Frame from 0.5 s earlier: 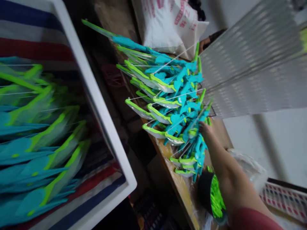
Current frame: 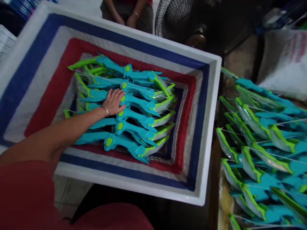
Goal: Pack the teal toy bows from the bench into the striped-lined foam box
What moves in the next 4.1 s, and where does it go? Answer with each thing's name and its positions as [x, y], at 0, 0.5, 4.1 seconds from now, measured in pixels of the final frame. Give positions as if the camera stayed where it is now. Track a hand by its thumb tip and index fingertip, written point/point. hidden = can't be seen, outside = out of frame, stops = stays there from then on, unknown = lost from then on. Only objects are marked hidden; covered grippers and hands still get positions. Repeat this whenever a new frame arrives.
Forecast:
teal and green toy bow: [236, 161] [151, 82] [115, 80]
left hand: [125, 105]/[124, 92] [125, 105]/[126, 93] [75, 194]/[93, 175]

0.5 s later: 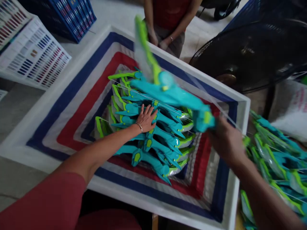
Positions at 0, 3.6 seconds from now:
teal and green toy bow: [205, 118] [158, 102]
left hand: [155, 122]/[157, 110] [132, 224]/[144, 202]
right hand: [201, 125]/[207, 125] [182, 175]/[184, 178]

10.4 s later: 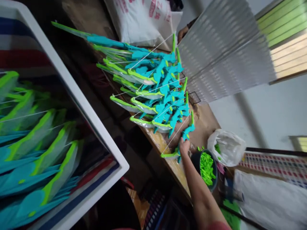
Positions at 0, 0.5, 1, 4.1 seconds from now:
teal and green toy bow: [183, 142] hidden hidden outside

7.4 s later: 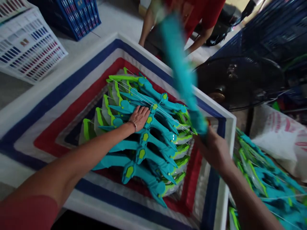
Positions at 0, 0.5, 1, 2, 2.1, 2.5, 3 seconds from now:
teal and green toy bow: [198, 118] [155, 106] stops
left hand: [145, 116]/[150, 111] [146, 116]/[149, 114] [155, 110]/[157, 99] [157, 112]/[155, 97] [153, 111]/[154, 96] [151, 110]/[154, 96] [151, 110]/[154, 96]
right hand: [185, 130]/[189, 128] [162, 113]/[166, 111] [166, 112]/[165, 112] [217, 187]/[228, 178] [214, 187]/[231, 176] [210, 186]/[229, 175] [211, 187]/[228, 175]

